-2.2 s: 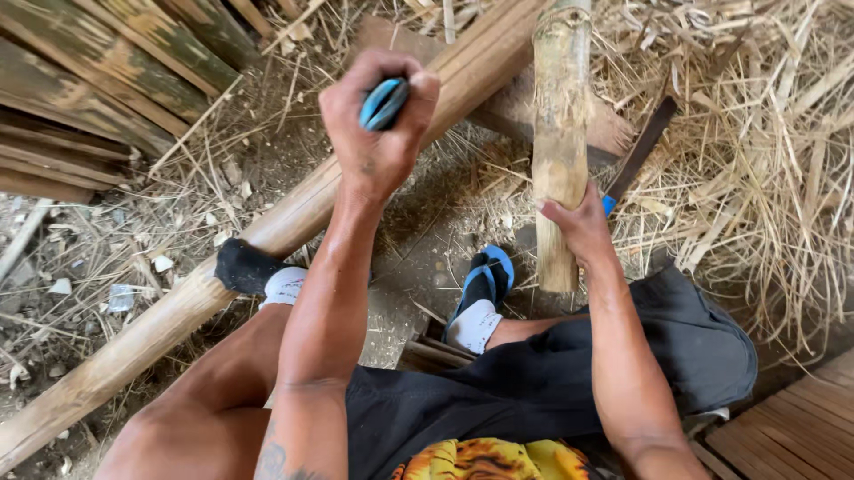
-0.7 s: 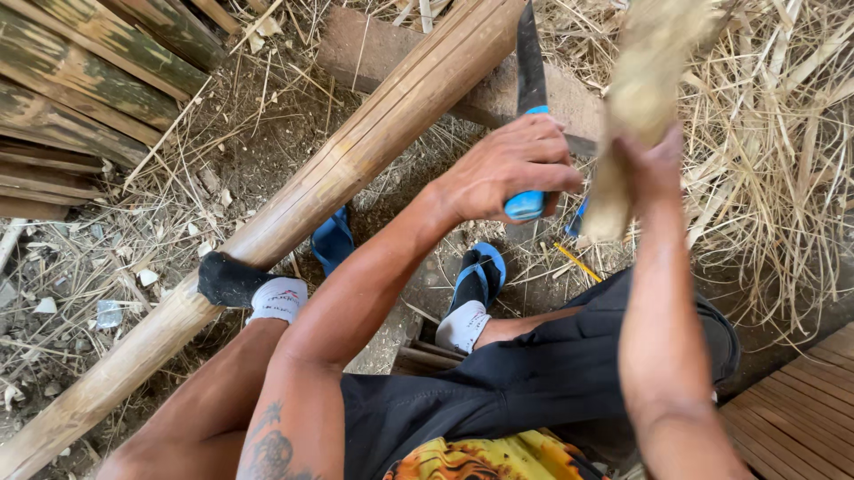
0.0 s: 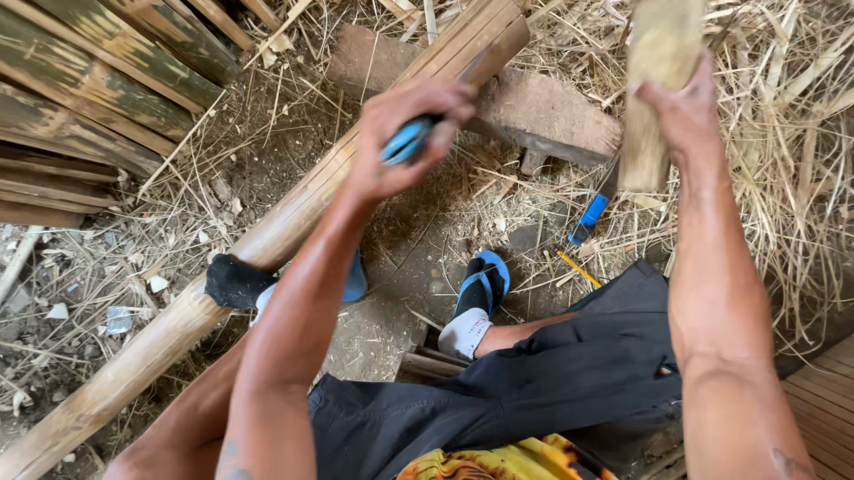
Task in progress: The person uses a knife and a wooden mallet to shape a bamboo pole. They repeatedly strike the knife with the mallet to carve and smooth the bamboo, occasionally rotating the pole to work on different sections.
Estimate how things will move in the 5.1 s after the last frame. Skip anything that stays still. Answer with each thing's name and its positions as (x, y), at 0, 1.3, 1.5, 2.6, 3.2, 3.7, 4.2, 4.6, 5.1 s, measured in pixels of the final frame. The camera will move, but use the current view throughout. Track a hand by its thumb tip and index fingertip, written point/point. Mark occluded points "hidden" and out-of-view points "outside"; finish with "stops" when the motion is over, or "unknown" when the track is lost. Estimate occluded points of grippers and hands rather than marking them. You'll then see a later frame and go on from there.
blue-handled knife: (416, 133) (268, 107) (227, 128) (361, 171) (279, 183) (331, 82) (514, 167) (590, 142) (591, 138)
wooden mallet: (660, 73) (441, 148) (577, 80) (387, 208) (443, 169) (434, 160) (556, 143) (571, 118) (574, 113)
left hand: (465, 122)/(474, 109) (198, 34)/(215, 61) (114, 80)/(147, 104) (379, 176)/(378, 174) (235, 127)/(248, 139) (292, 48)/(293, 39) (558, 149)/(555, 143) (624, 247)/(630, 228) (619, 238)/(629, 224)
right hand: (625, 87)/(680, 34) (460, 194)/(475, 152) (575, 82)/(601, 60) (394, 243)/(403, 202) (448, 230)/(473, 180) (439, 219)/(468, 174) (530, 205)/(557, 174) (547, 225)/(561, 200) (545, 227)/(553, 215)

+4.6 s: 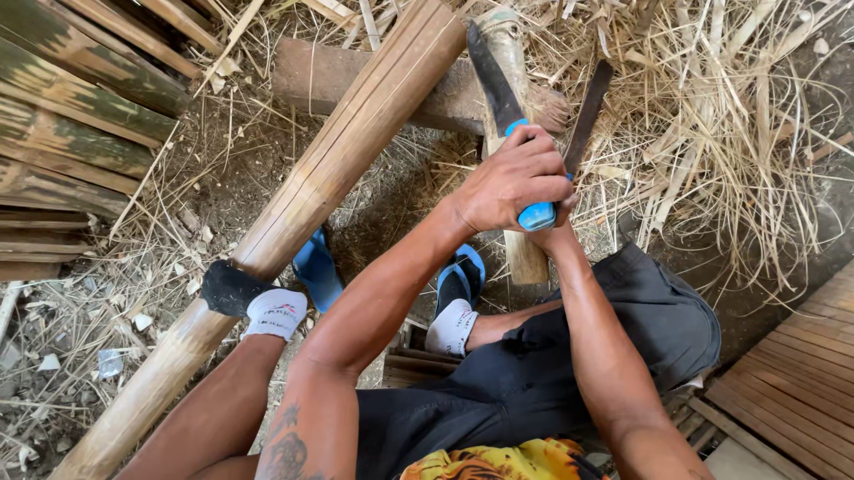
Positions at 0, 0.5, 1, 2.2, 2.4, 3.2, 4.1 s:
blue-handled knife: (508, 117) (509, 113) (506, 112) (498, 113) (501, 110) (456, 164) (209, 134)
wooden mallet: (512, 93) (514, 88) (511, 83) (600, 76) (617, 42) (450, 91) (391, 143)
left hand: (563, 217)/(564, 198) (558, 209)/(562, 193) (555, 216)/(563, 192) (542, 217)/(545, 193) (551, 203)/(555, 181) (521, 231)/(525, 213) (110, 83)/(142, 106)
right hand: (509, 205)/(519, 178) (509, 208)/(515, 194) (503, 215)/(516, 186) (574, 98)/(622, 63) (579, 68)/(628, 32) (496, 158)/(502, 97) (411, 206)/(424, 139)

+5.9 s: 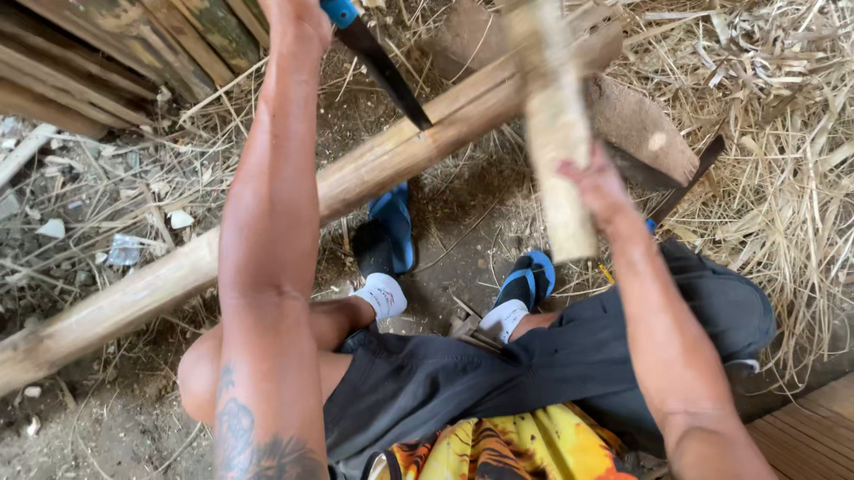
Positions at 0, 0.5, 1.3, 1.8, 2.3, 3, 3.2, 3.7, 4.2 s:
blue-handled knife: hidden hidden (347, 83) (297, 66) outside (644, 114) (635, 115) stops
wooden mallet: (556, 123) (459, 155) (458, 116) (460, 116) (463, 126) (582, 143) (601, 105) (603, 104) (641, 117)
right hand: (546, 167)/(567, 138) (464, 204)/(487, 156) (463, 181)/(499, 114) (471, 176)/(497, 110) (470, 180)/(500, 123) (564, 206)/(581, 181) (561, 205)/(574, 186) (559, 207)/(572, 189) (610, 175)/(634, 149)

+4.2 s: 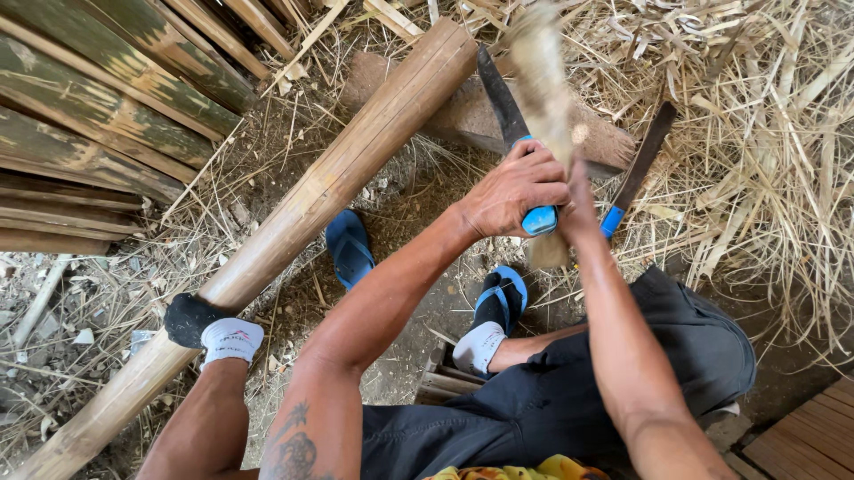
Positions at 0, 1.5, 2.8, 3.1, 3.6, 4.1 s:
blue-handled knife: (515, 131) (426, 215) (233, 192) (345, 236) (371, 229) (209, 132)
wooden mallet: (547, 113) (408, 153) (479, 93) (545, 91) (366, 165) (420, 134)
left hand: (559, 222)/(562, 209) (488, 271)/(488, 256) (227, 175)/(242, 177) (411, 282)/(397, 284) (440, 277)/(437, 262) (59, 47)/(97, 70)
right hand: (530, 182)/(553, 146) (447, 206)/(451, 153) (467, 158)/(508, 122) (527, 140)/(575, 117) (426, 263)/(418, 179) (427, 201)/(465, 135)

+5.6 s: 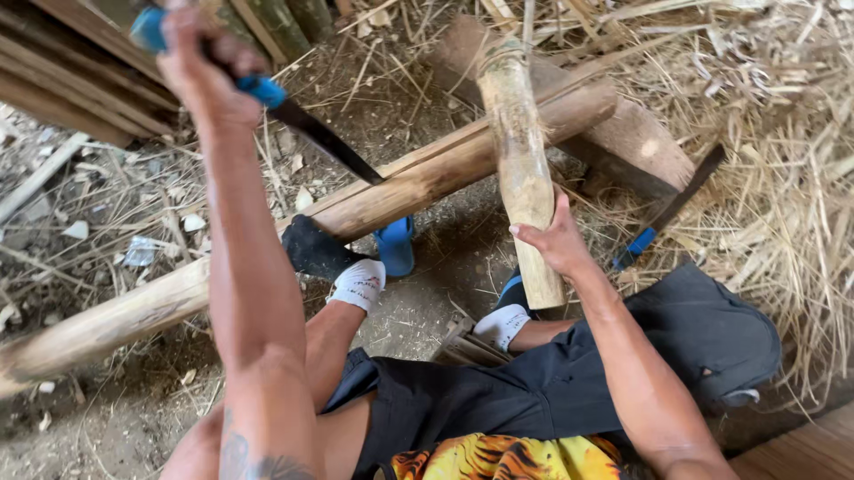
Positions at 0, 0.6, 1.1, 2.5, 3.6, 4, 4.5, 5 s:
blue-handled knife: (278, 101) (517, 48) (632, 160) (576, 97) (360, 62) (391, 120) (315, 93) (647, 156)
wooden mallet: (523, 171) (630, 203) (647, 169) (598, 153) (732, 118) (433, 181) (523, 179) (615, 220)
left hand: (189, 4)/(199, 36) (558, 51)/(558, 41) (643, 262)/(652, 249) outside/(663, 23) outside (419, 4)/(419, 29) (269, 18)/outside (710, 168)/(702, 147)
right hand: (515, 228)/(548, 184) (601, 260)/(641, 222) (603, 255)/(629, 222) (589, 200)/(632, 135) (728, 129)/(734, 112) (434, 221)/(452, 182) (520, 239)/(545, 191) (588, 253)/(623, 220)

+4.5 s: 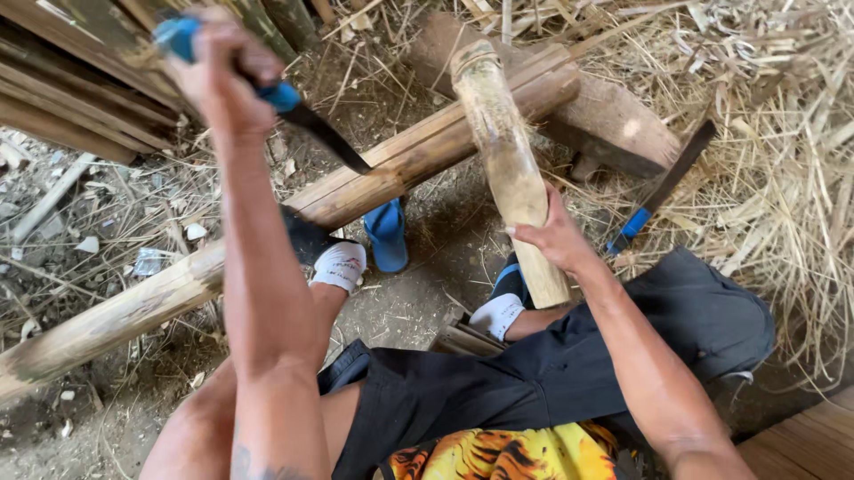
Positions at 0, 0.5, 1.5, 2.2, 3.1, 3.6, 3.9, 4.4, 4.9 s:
blue-handled knife: (287, 103) (618, 139) (590, 118) (466, 138) (314, 102) (284, 115) (323, 123) (347, 77) (595, 130)
wooden mallet: (510, 171) (606, 205) (746, 151) (716, 98) (624, 95) (462, 142) (396, 187) (560, 159) (596, 143)
left hand: (231, 32)/(207, 16) (683, 145)/(673, 124) (648, 122)/(628, 126) (521, 134)/(511, 137) (253, 52)/(262, 72) (229, 64)/(233, 84) (331, 49)/(327, 51) outside/(337, 8) (610, 219)/(636, 204)
right hand: (511, 231)/(533, 181) (581, 241)/(615, 204) (714, 174)/(766, 147) (685, 110)/(740, 81) (603, 109)/(628, 99) (453, 199)/(479, 165) (399, 235)/(414, 184) (545, 219)/(575, 182) (560, 232)/(597, 192)

